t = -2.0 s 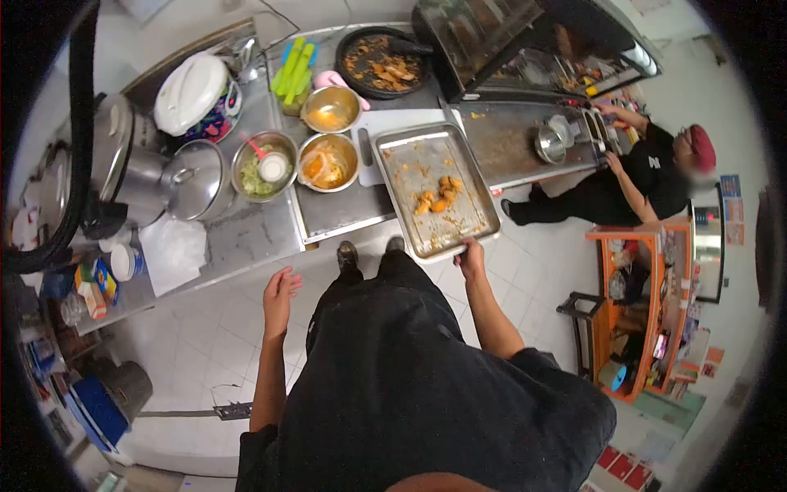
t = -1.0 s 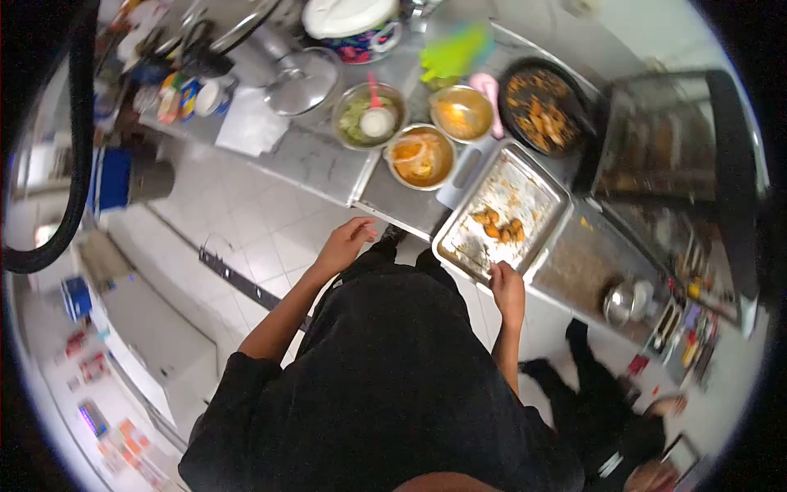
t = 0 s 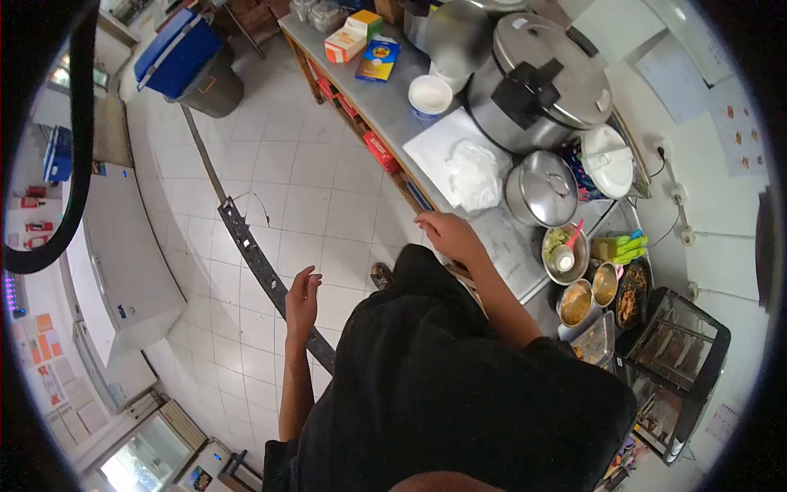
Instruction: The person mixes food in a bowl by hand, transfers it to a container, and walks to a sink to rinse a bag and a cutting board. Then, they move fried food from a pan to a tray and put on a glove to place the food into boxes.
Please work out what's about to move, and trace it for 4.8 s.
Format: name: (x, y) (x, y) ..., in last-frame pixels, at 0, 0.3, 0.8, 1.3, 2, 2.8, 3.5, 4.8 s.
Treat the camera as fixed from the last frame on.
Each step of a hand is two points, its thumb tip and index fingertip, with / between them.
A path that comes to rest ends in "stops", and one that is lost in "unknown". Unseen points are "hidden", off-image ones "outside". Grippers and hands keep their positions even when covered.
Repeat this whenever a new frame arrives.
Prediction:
clear plastic glove: hidden hidden (379, 42) (382, 29) (387, 46) (474, 310) (533, 451) (602, 457)
left hand: (314, 277)/(314, 268) (285, 185)/(287, 180) (303, 47)/(305, 47) (370, 21)/(376, 12) (381, 56)/(390, 48) (493, 311)/(494, 301) (544, 449)/(540, 447) (613, 450)/(613, 448)
right hand: (430, 224)/(423, 219) (399, 110)/(398, 110) (388, 40)/(392, 40) (385, 30)/(389, 30) (401, 27)/(403, 29) (467, 339)/(474, 337) (533, 467)/(531, 459) (600, 461)/(612, 456)

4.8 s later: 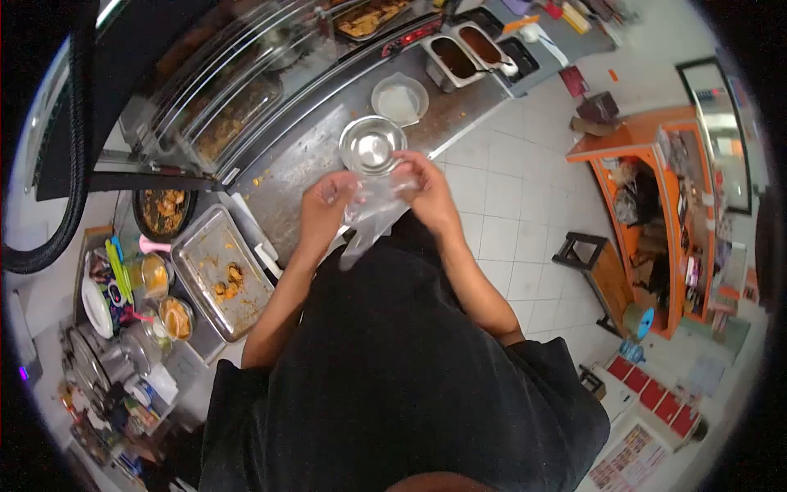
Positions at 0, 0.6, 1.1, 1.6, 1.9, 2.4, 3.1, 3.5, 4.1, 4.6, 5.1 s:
clear plastic glove: (373, 212) (366, 138) (364, 150) (364, 138) (356, 129) (318, 190) (311, 104) (335, 102) (342, 104) (287, 160) (227, 266)
left hand: (352, 184)/(354, 178) (336, 133)/(321, 131) (393, 145)/(370, 140) (350, 157)/(332, 153) (349, 146)/(339, 143) (358, 140)/(351, 131) (343, 120)/(334, 114) (369, 117)/(363, 116) (384, 124)/(380, 121) (336, 182)/(332, 178) (244, 337)/(244, 327)
right hand: (404, 194)/(395, 157) (389, 94)/(387, 101) (371, 137)/(374, 138) (394, 121)/(390, 126) (386, 117)/(366, 117) (366, 193)/(345, 190) (338, 75)/(305, 95) (348, 62)/(311, 89) (356, 59)/(311, 77) (284, 107)/(251, 136) (235, 274)/(219, 282)

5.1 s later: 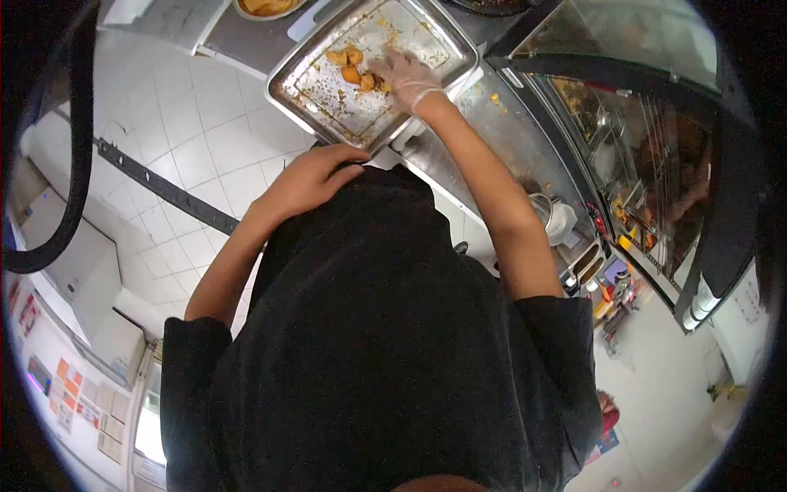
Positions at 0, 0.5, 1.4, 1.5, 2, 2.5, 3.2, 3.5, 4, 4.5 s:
clear plastic glove: (408, 79) (414, 101) (424, 110) (425, 111) (425, 121) (411, 129) (428, 137) (429, 138) (431, 144) (431, 147)
handful of fried food pieces: (379, 82) (383, 90) (404, 95) (405, 95) (398, 91) (388, 83) (395, 83) (396, 86) stops
left hand: (362, 169)/(368, 157) (322, 140)/(332, 132) (319, 141)/(326, 135) stops
right hand: (395, 89)/(378, 63) (395, 94)/(388, 81) (396, 95)/(401, 84) (397, 96)/(400, 84) (389, 98)/(402, 74) (402, 84)/(395, 71) (391, 96)/(394, 65) (384, 97)/(393, 64) (395, 97)/(397, 73) (388, 100)/(394, 57)

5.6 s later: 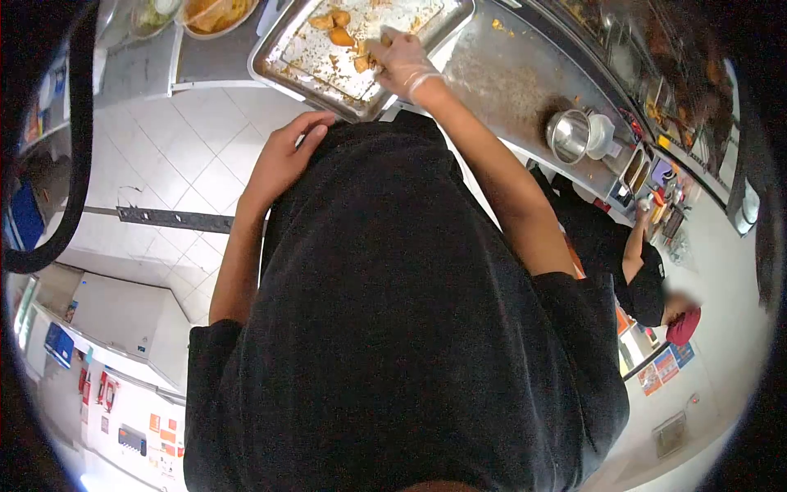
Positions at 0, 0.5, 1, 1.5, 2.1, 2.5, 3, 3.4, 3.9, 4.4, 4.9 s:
clear plastic glove: (403, 65) (417, 55) (590, 186) (630, 227) (633, 202) (627, 190) (630, 190) (639, 207) (537, 88) (346, 42) (601, 157)
handful of fried food pieces: (371, 59) (404, 30) (599, 163) (637, 214) (636, 186) (628, 177) (632, 181) hidden hidden hidden hidden
handful of fried food pieces: (333, 26) (333, 26) (333, 26) (333, 26) (333, 26) (333, 26) (333, 26) (333, 26) (333, 26) (322, 43) (596, 125)
left hand: (326, 128)/(331, 118) (351, 117)/(356, 112) (499, 115)/(493, 110) (581, 188)/(572, 181) (581, 212)/(571, 212) (586, 217)/(571, 213) (572, 217)/(556, 211) (559, 210)/(547, 206) (391, 207)/(385, 204) unknown
right hand: (381, 70)/(367, 42) (395, 43)/(399, 26) (608, 172)/(598, 147) (634, 215)/(637, 210) (636, 193)/(640, 190) (631, 182)/(631, 178) (629, 182)/(630, 180) (643, 199)/(645, 194) (520, 79)/(521, 58) (339, 47)/(330, 36) (611, 130)/(605, 115)

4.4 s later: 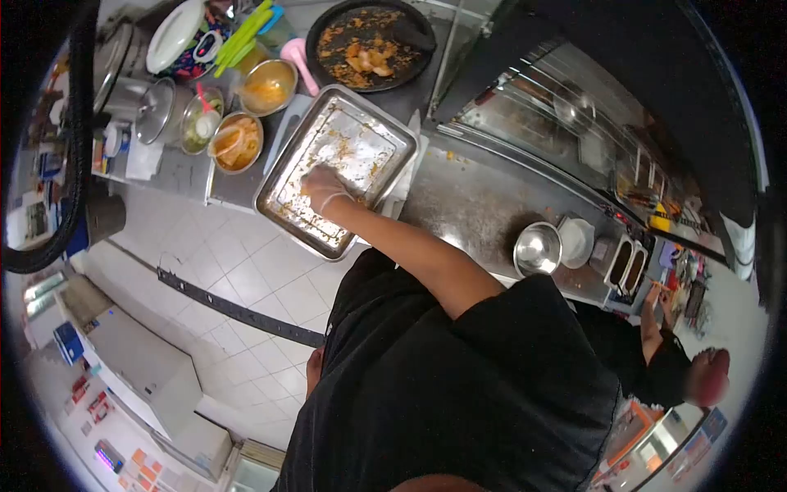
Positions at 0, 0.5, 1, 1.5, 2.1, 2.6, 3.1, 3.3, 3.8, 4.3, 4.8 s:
clear plastic glove: (325, 188) (505, 247) (651, 279) (620, 221) (631, 222) (633, 272) (604, 278) (652, 276) (622, 227) (629, 236) (632, 239)
handful of fried food pieces: (307, 188) (547, 240) (682, 284) (641, 236) stops
right hand: (318, 193)/(313, 182) (559, 239)/(551, 226) (684, 282)/(684, 274) (642, 240)/(640, 236) (654, 246)/(652, 239) (675, 286)/(672, 276) (643, 289)/(641, 280) (675, 277)/(674, 271) (643, 239)/(643, 235) (645, 239)/(645, 240) (645, 242)/(644, 241)

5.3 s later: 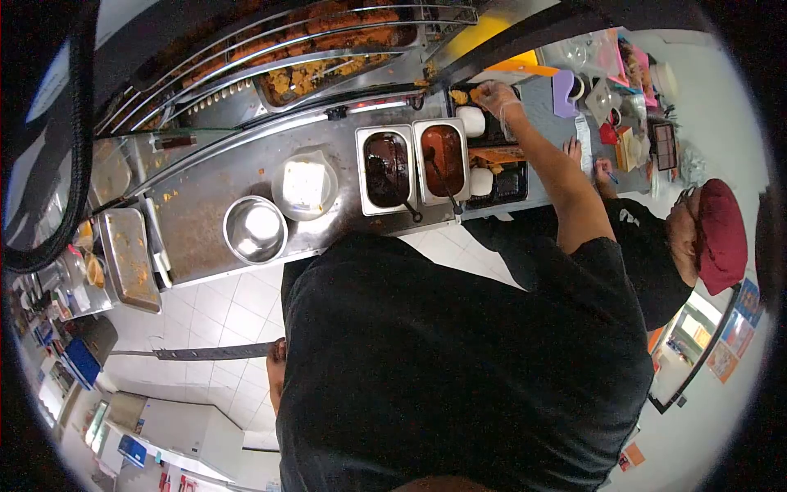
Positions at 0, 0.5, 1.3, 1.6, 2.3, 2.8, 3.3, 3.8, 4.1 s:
rectangular metal tray: (129, 260) (129, 260) (129, 260) (129, 260) (129, 260) (130, 264) (103, 317) (98, 368) (99, 389)
clear plastic glove: (498, 100) (486, 91) (307, 208) (191, 277) (169, 274) (160, 253) stops
left hand: (280, 343)/(283, 341) (278, 341)/(280, 339) (219, 357)/(205, 334) (144, 366)/(138, 362) (119, 327)/(121, 327) (131, 308)/(134, 309) (108, 346)/(107, 339) (108, 394)/(107, 390) (110, 414)/(111, 412)
right hand: (477, 96)/(481, 95) (473, 95)/(476, 93) (185, 271)/(185, 255) (127, 332)/(124, 322) (111, 280)/(108, 272) (115, 230)/(114, 224) (87, 304)/(87, 300) (83, 353)/(82, 350) (83, 375)/(84, 372)

